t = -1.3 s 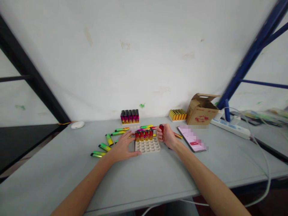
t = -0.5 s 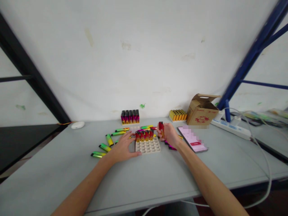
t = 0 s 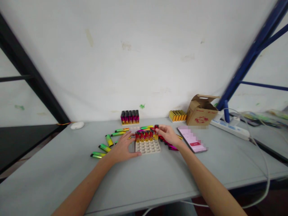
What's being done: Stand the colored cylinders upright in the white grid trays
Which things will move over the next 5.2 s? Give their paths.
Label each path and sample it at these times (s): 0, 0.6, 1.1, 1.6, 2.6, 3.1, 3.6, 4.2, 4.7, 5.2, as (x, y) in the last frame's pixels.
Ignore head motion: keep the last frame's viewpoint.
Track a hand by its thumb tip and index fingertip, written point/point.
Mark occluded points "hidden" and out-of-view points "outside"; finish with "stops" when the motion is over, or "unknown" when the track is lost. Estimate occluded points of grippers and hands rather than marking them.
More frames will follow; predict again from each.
red and gold lighter: hidden hidden (162, 135) (164, 126) (167, 127) (168, 127) (167, 127) (167, 123) (138, 137) (137, 136)
left hand: (140, 155)/(137, 140) (140, 154)/(137, 140) (140, 154)/(137, 140) (141, 153)/(137, 140) (141, 152)/(137, 139) (141, 151)/(137, 139) (141, 151)/(137, 139) (141, 151)/(137, 139) (139, 149)/(137, 138) (137, 141)/(137, 136)
right hand: (155, 130)/(154, 132) (156, 136)/(152, 132) (159, 137)/(162, 139) (161, 123)/(161, 123) (166, 120)/(165, 128) (166, 122)/(167, 129) (165, 122)/(166, 128) (165, 120)/(163, 120) (142, 143)/(141, 139) (140, 138)/(138, 133)

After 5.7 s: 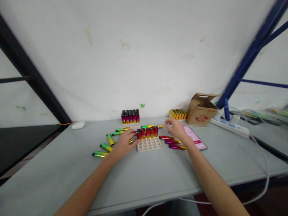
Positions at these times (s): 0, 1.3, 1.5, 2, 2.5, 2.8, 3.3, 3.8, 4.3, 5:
white grid tray: (149, 144) (149, 146) (148, 149) (149, 150) (147, 143) stops
red and gold lighter: hidden (164, 126) (166, 125) (166, 125) (165, 125) (165, 125) (159, 125) (147, 135) (142, 135) (143, 136)
left hand: (139, 140)/(138, 136) (142, 157)/(139, 139) (141, 161)/(138, 141) (140, 161)/(139, 140) (142, 153)/(137, 139) (142, 152)/(137, 138) (142, 153)/(137, 138) (142, 152)/(138, 136) (141, 145)/(139, 137) (138, 142)/(136, 135)
right hand: (165, 125)/(164, 124) (163, 119)/(161, 127) (166, 117)/(164, 126) (166, 120)/(168, 127) (164, 121)/(164, 126) (164, 120)/(164, 126) (159, 122)/(157, 124) (147, 137)/(145, 135) (145, 137)/(142, 134) (162, 128)/(156, 125)

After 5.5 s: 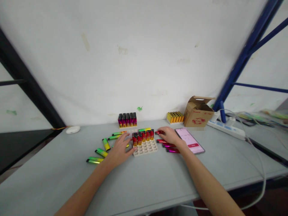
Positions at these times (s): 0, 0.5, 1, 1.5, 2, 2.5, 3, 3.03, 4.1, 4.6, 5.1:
red and gold lighter: (159, 132) (162, 126) (163, 128) (162, 129) (165, 126) (164, 128) (164, 127) (164, 127) (150, 136) (147, 137) (147, 137)
right hand: (159, 134)/(158, 132) (160, 124)/(160, 127) (163, 121)/(161, 126) (162, 121)/(159, 128) (165, 118)/(161, 127) (164, 122)/(165, 130) (163, 124)/(164, 130) (163, 124)/(164, 129) (149, 135)/(148, 135) (148, 139)/(146, 135) (148, 137)/(145, 133)

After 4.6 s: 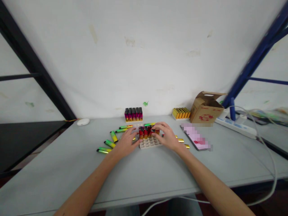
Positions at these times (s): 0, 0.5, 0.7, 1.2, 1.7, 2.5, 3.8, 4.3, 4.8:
red and gold lighter: (169, 135) (169, 135) (169, 135) (169, 135) (169, 135) (167, 124) (171, 125) (170, 125) (174, 124)
left hand: (141, 140)/(140, 133) (138, 139)/(137, 132) (137, 139)/(136, 132) (139, 138)/(137, 132) (143, 145)/(139, 134) (144, 153)/(141, 138) (144, 151)/(141, 136) stops
right hand: (154, 134)/(152, 130) (154, 132)/(151, 127) (156, 131)/(153, 128) (154, 131)/(151, 125) (168, 131)/(168, 132) (165, 125)/(163, 125) (168, 121)/(169, 127) (168, 119)/(167, 125) (172, 118)/(173, 126)

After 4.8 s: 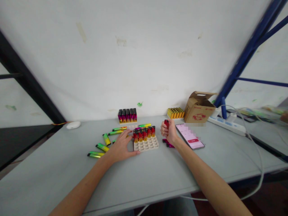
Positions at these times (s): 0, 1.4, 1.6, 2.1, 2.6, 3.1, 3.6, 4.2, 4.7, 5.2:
white grid tray: (146, 144) (146, 144) (146, 144) (146, 144) (146, 144) (146, 145) (143, 150) (147, 145) stops
red and gold lighter: (166, 125) (160, 122) (157, 129) (149, 133) (149, 134) stops
left hand: (139, 153)/(135, 138) (139, 153)/(135, 138) (139, 153)/(136, 138) (139, 153)/(136, 137) (140, 153)/(135, 138) (139, 154)/(136, 139) (134, 159)/(134, 140) (140, 155)/(136, 138) stops
right hand: (166, 119)/(167, 126) (160, 121)/(157, 122) (156, 126)/(155, 127) (152, 136)/(150, 133) (152, 134)/(151, 131) (160, 127)/(155, 124) (159, 130)/(153, 130) (160, 122)/(158, 125) (162, 132)/(162, 132) (165, 144)/(164, 138)

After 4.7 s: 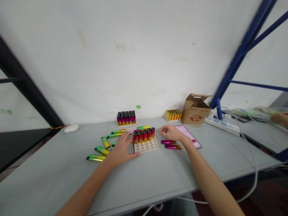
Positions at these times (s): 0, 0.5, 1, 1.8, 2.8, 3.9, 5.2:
pair of purple and gold lighters: (171, 145) (170, 144) (162, 131) (159, 129) stops
green and gold lighter: (102, 151) (102, 151) (102, 151) (107, 164) (108, 164) (112, 158) (112, 158)
green and gold lighter: (114, 135) (114, 135) (114, 135) hidden hidden (118, 134) (120, 137)
left hand: (140, 154)/(135, 140) (139, 155)/(134, 141) (139, 152)/(134, 138) (127, 142)/(125, 139) (129, 141)/(127, 140) (115, 133)/(117, 129) (121, 138)/(123, 135)
right hand: (161, 133)/(161, 134) (164, 146)/(163, 140) (162, 135)/(163, 133) (159, 137)/(153, 133) (160, 134)/(153, 135) (157, 134)/(156, 133) (156, 134)/(155, 132)

